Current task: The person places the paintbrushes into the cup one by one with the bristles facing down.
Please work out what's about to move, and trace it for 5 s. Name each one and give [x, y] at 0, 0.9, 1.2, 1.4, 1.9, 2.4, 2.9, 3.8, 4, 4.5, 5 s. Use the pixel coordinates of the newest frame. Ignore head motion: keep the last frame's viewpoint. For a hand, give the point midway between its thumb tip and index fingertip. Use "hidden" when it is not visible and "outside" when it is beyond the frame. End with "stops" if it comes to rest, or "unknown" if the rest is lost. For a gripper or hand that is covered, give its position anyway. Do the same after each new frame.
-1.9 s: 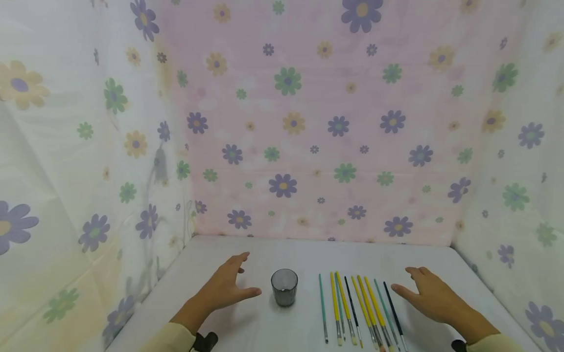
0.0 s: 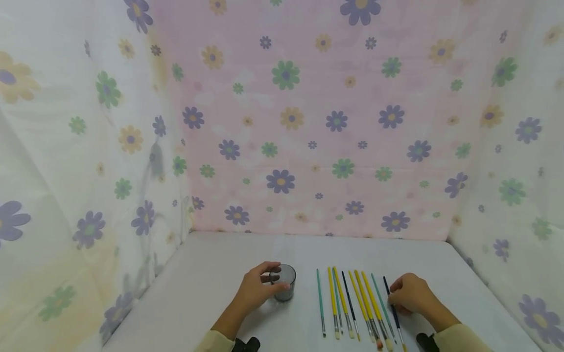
dark blue paintbrush: [394, 311] [396, 308] [396, 300] [394, 291] [377, 269] [351, 250] [329, 244] [299, 260] [297, 262] [296, 266] [292, 262]
right hand: [385, 298] [386, 295] [385, 284] [385, 277] [372, 253] [350, 235] [330, 233] [298, 249] [296, 253] stops

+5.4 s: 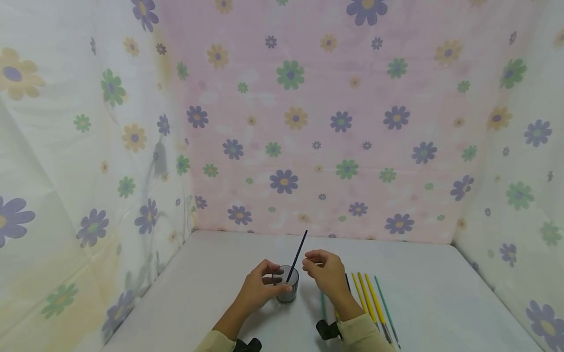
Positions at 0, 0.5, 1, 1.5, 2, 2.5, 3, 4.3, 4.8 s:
right hand: [298, 257] [304, 258] [317, 262] [335, 270] [356, 278] [373, 286] [378, 294] [378, 301] [379, 291]

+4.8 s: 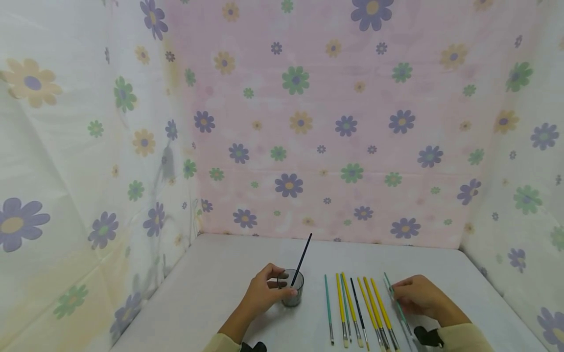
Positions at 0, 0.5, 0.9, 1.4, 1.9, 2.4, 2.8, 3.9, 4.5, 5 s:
teal paintbrush: [397, 307] [395, 297] [386, 288] [373, 276] [359, 263] [340, 259] [330, 254] [308, 268] [304, 272] [304, 271]
right hand: [385, 291] [384, 281] [376, 268] [365, 256] [354, 244] [337, 244] [329, 242] [306, 258] [303, 263] [304, 263]

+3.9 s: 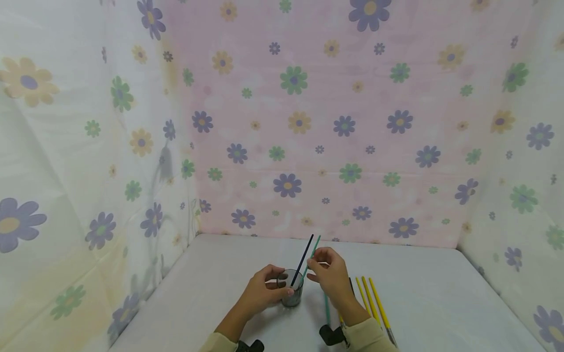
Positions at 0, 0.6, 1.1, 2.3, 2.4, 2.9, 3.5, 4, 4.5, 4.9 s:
right hand: [305, 257] [301, 263] [302, 263] [314, 261] [317, 262] [332, 268] [352, 274] [366, 279] [371, 291] [371, 296]

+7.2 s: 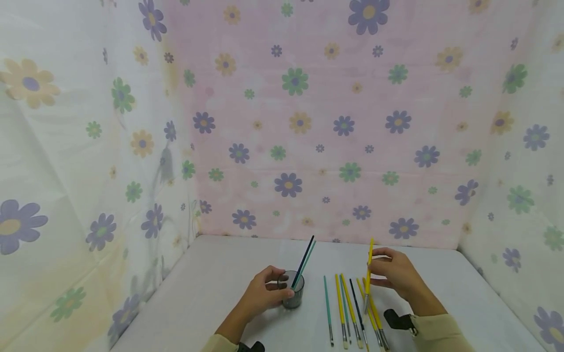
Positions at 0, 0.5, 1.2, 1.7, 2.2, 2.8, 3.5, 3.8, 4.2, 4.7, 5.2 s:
yellow paintbrush with pale bristles: [368, 279] [356, 259] [344, 244] [332, 243] [320, 251] [312, 258] [307, 265] stops
right hand: [363, 258] [354, 239] [346, 228] [333, 230] [321, 238] [314, 245] [308, 253] [308, 254] [308, 254] [312, 251] [323, 255]

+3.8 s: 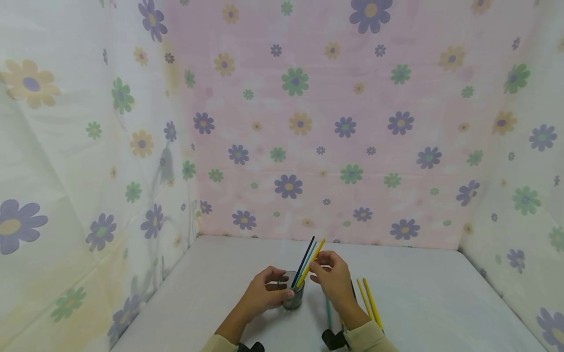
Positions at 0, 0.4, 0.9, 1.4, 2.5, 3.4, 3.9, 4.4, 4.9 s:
right hand: [307, 259] [308, 259] [311, 256] [323, 261] [355, 269] [371, 291] [366, 298] [367, 298] [368, 291]

